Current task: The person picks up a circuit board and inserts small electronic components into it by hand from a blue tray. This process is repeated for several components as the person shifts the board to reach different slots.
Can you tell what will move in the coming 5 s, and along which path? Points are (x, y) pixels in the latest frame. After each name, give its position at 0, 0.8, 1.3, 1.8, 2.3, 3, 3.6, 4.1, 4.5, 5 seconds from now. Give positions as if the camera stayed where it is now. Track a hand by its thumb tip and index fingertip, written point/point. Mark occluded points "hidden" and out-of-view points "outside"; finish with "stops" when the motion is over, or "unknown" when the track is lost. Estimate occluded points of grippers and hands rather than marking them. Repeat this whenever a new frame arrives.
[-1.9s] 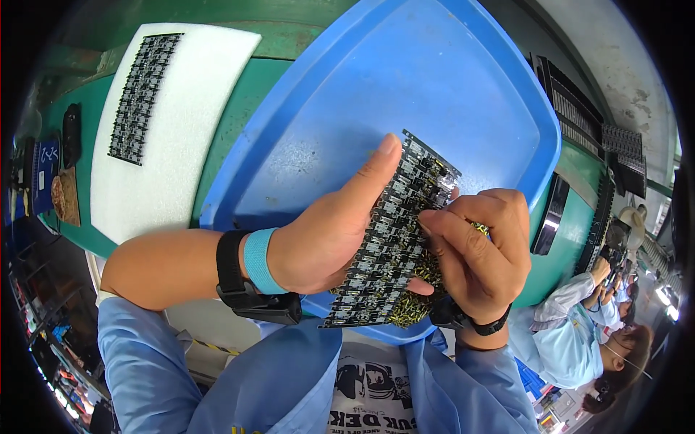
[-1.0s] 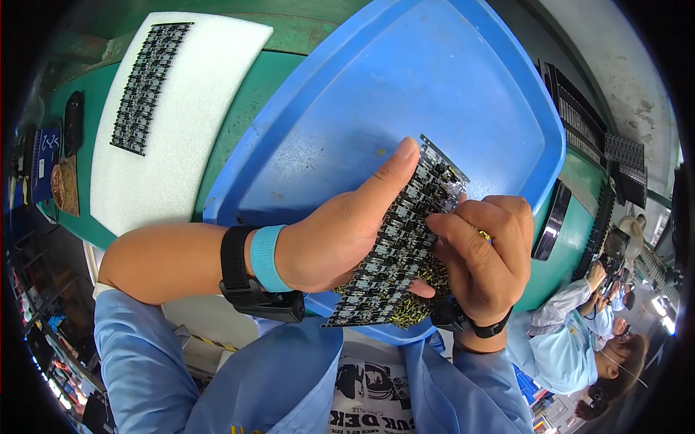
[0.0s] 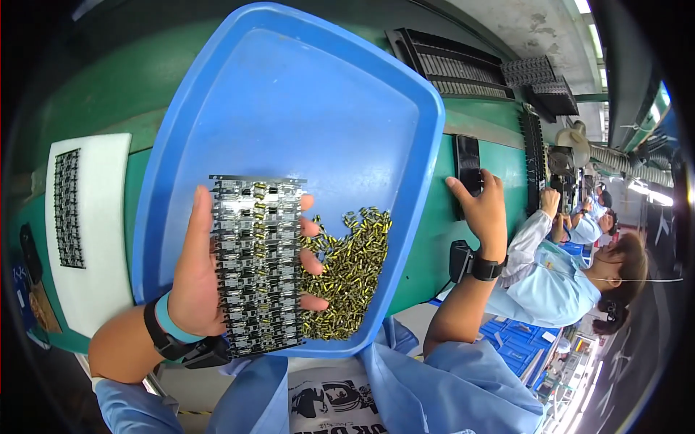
black circuit board panel: (258, 266) (253, 263) (249, 256) (252, 258) (255, 259) (265, 256) (267, 257) (267, 256) (269, 256) (274, 254)
small black-and-yellow capacitor: hidden hidden hidden hidden hidden (322, 213) (317, 214) (286, 255) stops
left hand: (195, 180)/(308, 199) (193, 176)/(299, 191) (192, 176)/(291, 186) (197, 178)/(298, 192) (196, 176)/(300, 192) (212, 175)/(307, 195) (215, 179)/(306, 197) (222, 177)/(308, 188) (224, 176)/(312, 191) (227, 176)/(316, 188)
right hand: (455, 176)/(487, 168) (345, 299)/(338, 279) (327, 252)/(310, 245) (422, 186)/(420, 177) (486, 193)/(484, 187) (329, 215)/(324, 203) (317, 223)/(315, 210) (295, 259)/(289, 248) (301, 262)/(291, 252) (309, 264)/(290, 249)

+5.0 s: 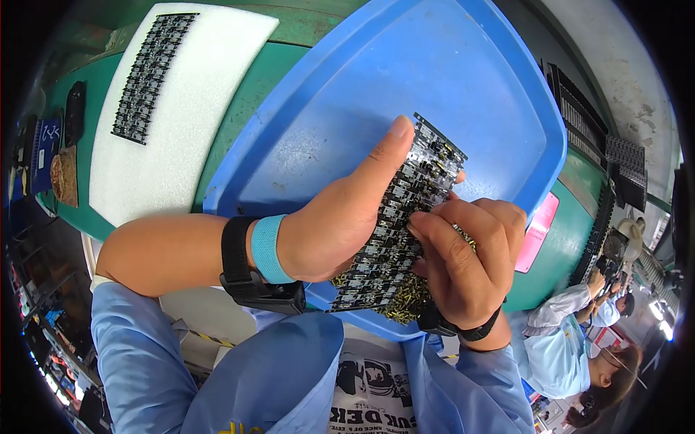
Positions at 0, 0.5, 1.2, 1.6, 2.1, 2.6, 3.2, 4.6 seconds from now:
black circuit board panel: (401, 216) (404, 209) (393, 201) (392, 200) (389, 197) (390, 201) (401, 205) (383, 191)
small black-and-yellow capacitor: hidden hidden hidden (452, 224) (457, 220) (441, 219) (410, 226) hidden
left hand: (393, 114)/(467, 172) (378, 95)/(465, 162) (364, 88)/(455, 154) (364, 90)/(452, 151) (355, 90)/(445, 145) (364, 98)/(448, 154) (392, 98)/(454, 164) (342, 81)/(433, 130)
right hand: (421, 240)/(422, 218) (447, 247)/(454, 221) (448, 262)/(434, 254) (453, 234)/(445, 218) (458, 225)/(460, 205) (445, 221)/(448, 211) (422, 232)/(420, 220) (419, 247)/(420, 240)

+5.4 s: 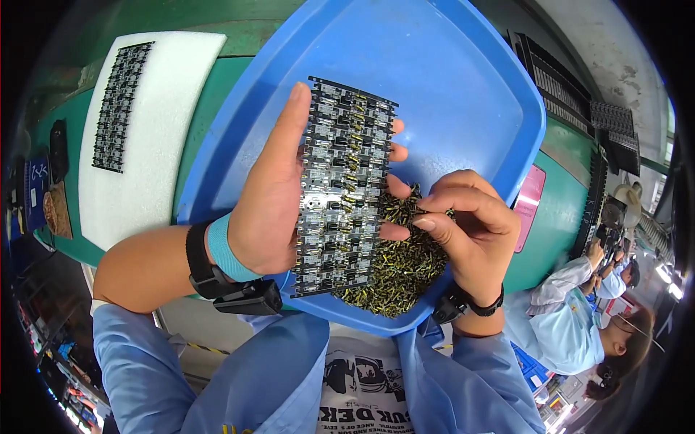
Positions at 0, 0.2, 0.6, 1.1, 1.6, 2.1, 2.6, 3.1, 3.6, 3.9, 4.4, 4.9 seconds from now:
black circuit board panel: (342, 188) (345, 188) (353, 192) (356, 193) (358, 191) (354, 181) (346, 177) (334, 181) (326, 185) (345, 181) stops
small black-and-yellow capacitor: (419, 212) (420, 206) (376, 236) (367, 232) (364, 234) hidden hidden hidden hidden hidden hidden hidden
small black-and-yellow capacitor: hidden hidden hidden hidden hidden hidden hidden (417, 213) (404, 214) (425, 207) (366, 239) (355, 239)
left hand: (291, 86)/(394, 121) (297, 88)/(398, 125) (308, 92)/(406, 131) (320, 84)/(404, 134) (322, 78)/(408, 133) (300, 74)/(407, 118) (291, 76)/(400, 111) (280, 82)/(389, 114) (278, 89)/(384, 121) (295, 82)/(397, 119) (302, 79)/(394, 120) (301, 76)/(390, 122)
right hand: (418, 213)/(423, 203) (414, 214)/(420, 200) (386, 237)/(392, 223) (378, 244)/(375, 226) (381, 247)/(370, 226) (398, 248)/(408, 221) (405, 238)/(409, 228) (415, 221)/(417, 208) (408, 216)/(408, 204) (424, 208)/(418, 202) (375, 246)/(381, 232) (366, 245)/(369, 233)

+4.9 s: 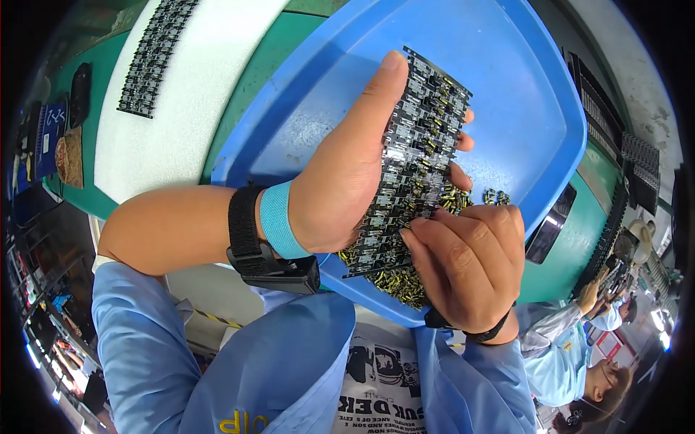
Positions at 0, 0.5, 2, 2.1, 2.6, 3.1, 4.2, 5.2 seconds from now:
black circuit board panel: (414, 164) (415, 164) (400, 162) (398, 163) (412, 171) (406, 169) (412, 164) (406, 162)
small black-and-yellow capacitor: hidden hidden hidden hidden hidden (483, 197) (404, 246) (398, 246)
left hand: (387, 45)/(464, 115) (384, 46)/(464, 116) (348, 36)/(469, 97) (348, 36)/(468, 98) (369, 44)/(477, 120) (364, 45)/(470, 112) (369, 50)/(469, 114) (359, 47)/(460, 109)
right hand: (415, 234)/(426, 223) (418, 233)/(425, 224) (424, 259)/(428, 253) (427, 253)/(429, 245) (470, 204)/(472, 193) (480, 206)/(485, 195) (409, 255)/(417, 242) (406, 251)/(411, 243)

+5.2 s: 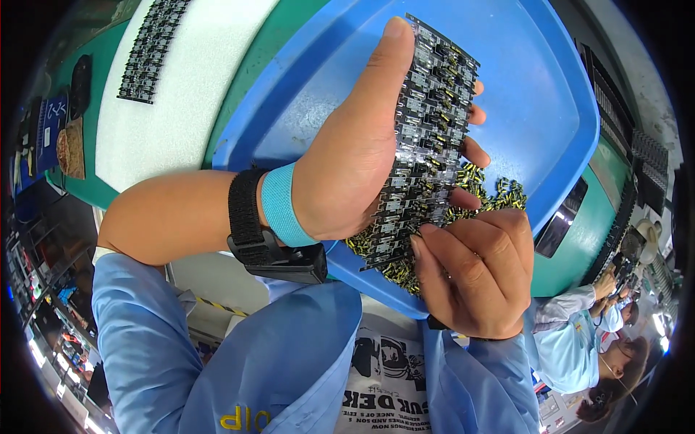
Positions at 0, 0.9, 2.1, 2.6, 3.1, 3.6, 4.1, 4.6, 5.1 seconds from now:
black circuit board panel: (426, 144) (430, 145) (428, 144) (411, 138) (422, 143) (431, 139) (438, 133) stops
small black-and-yellow capacitor: hidden hidden hidden (492, 225) (505, 218) (486, 238) (416, 228) (420, 228) (420, 232)
left hand: (378, 24)/(479, 93) (381, 21)/(479, 89) (385, 20)/(492, 81) (370, 12)/(479, 70) (382, 14)/(490, 88) (398, 25)/(490, 90) (404, 15)/(490, 92) stops
right hand: (424, 238)/(431, 229) (427, 232)/(432, 223) (457, 254)/(467, 238) (485, 235)/(494, 225) (505, 223)/(507, 207) (476, 242)/(484, 225) (419, 239)/(421, 222) (422, 238)/(425, 221) (426, 241)/(427, 224)

